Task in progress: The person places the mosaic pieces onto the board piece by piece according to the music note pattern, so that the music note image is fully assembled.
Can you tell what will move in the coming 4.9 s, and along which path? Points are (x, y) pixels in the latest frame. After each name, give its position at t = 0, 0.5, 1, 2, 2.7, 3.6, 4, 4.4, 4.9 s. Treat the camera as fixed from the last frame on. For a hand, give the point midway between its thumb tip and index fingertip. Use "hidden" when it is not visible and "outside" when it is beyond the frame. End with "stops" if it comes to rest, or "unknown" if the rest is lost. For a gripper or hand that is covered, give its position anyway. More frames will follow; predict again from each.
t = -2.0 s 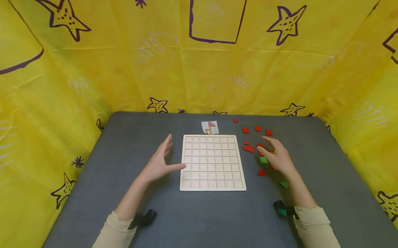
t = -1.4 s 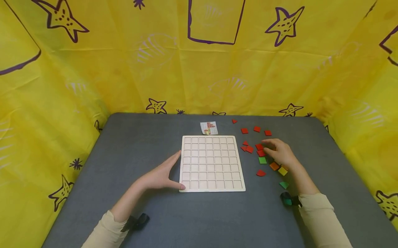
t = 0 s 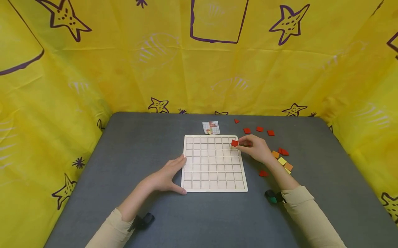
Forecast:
red square tile: (234, 143) (215, 140) stops
red triangle tile: (248, 143) (248, 143) (248, 143) hidden (249, 143) (239, 141) (225, 139) (219, 139) (218, 140)
right hand: (236, 145) (215, 141) (212, 140) (243, 139) (247, 144) (238, 142) (224, 141) (218, 140) (216, 141)

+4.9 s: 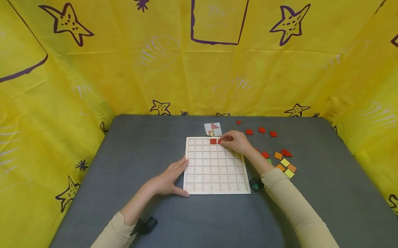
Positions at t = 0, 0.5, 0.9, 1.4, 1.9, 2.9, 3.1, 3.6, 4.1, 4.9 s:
red square tile: (249, 132) (249, 132) (249, 132) (249, 132) (248, 132) (229, 137) (222, 140) (214, 147) stops
right hand: (218, 142) (220, 140) (238, 133) (249, 132) (250, 133) (230, 139) (224, 143) (216, 149) (215, 149) (232, 144)

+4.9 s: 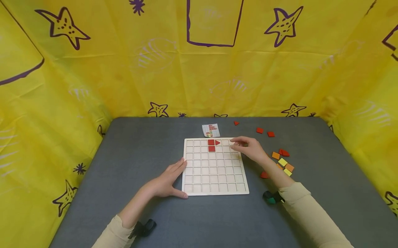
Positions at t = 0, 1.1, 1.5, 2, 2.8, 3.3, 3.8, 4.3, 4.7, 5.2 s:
red square tile: hidden (262, 154) (260, 154) (256, 152) (224, 149) (219, 149) stops
right hand: (230, 145) (262, 156) (260, 156) (257, 155) (224, 151) (218, 150) (234, 142) (246, 150) (246, 152) (240, 150)

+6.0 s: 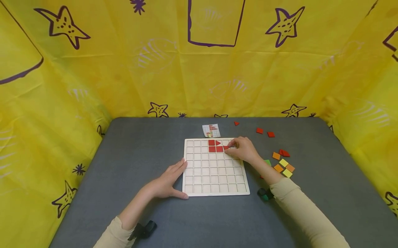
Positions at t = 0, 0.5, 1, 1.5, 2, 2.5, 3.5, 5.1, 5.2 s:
red square tile: (253, 151) (253, 151) (253, 151) (253, 151) (252, 152) (238, 152) (213, 156) stops
right hand: (225, 151) (225, 150) (244, 147) (254, 154) (253, 154) (238, 154) (213, 157) (263, 132) (262, 133)

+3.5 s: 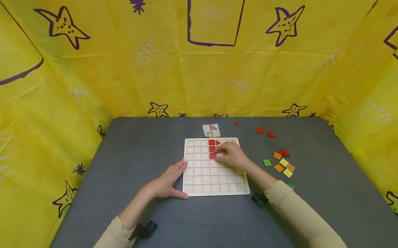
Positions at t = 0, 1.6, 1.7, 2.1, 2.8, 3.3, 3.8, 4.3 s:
red square tile: (260, 130) (260, 130) (260, 130) (254, 132) (225, 151) (220, 156) stops
right hand: (213, 157) (263, 132) (263, 132) (257, 134) (227, 152) (222, 157) (231, 136) (238, 124)

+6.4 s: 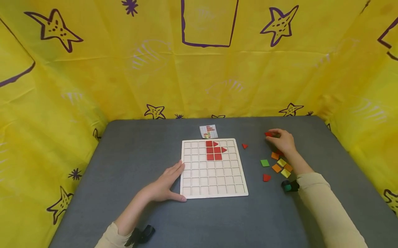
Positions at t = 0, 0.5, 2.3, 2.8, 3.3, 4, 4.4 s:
red triangle tile: (245, 146) (245, 146) (245, 146) (245, 146) (245, 146) (244, 146) (235, 153)
red square tile: (269, 134) (268, 134) (226, 156) stops
right hand: (266, 135) (269, 135) (226, 157) (241, 147) (246, 148) (244, 148) (234, 155)

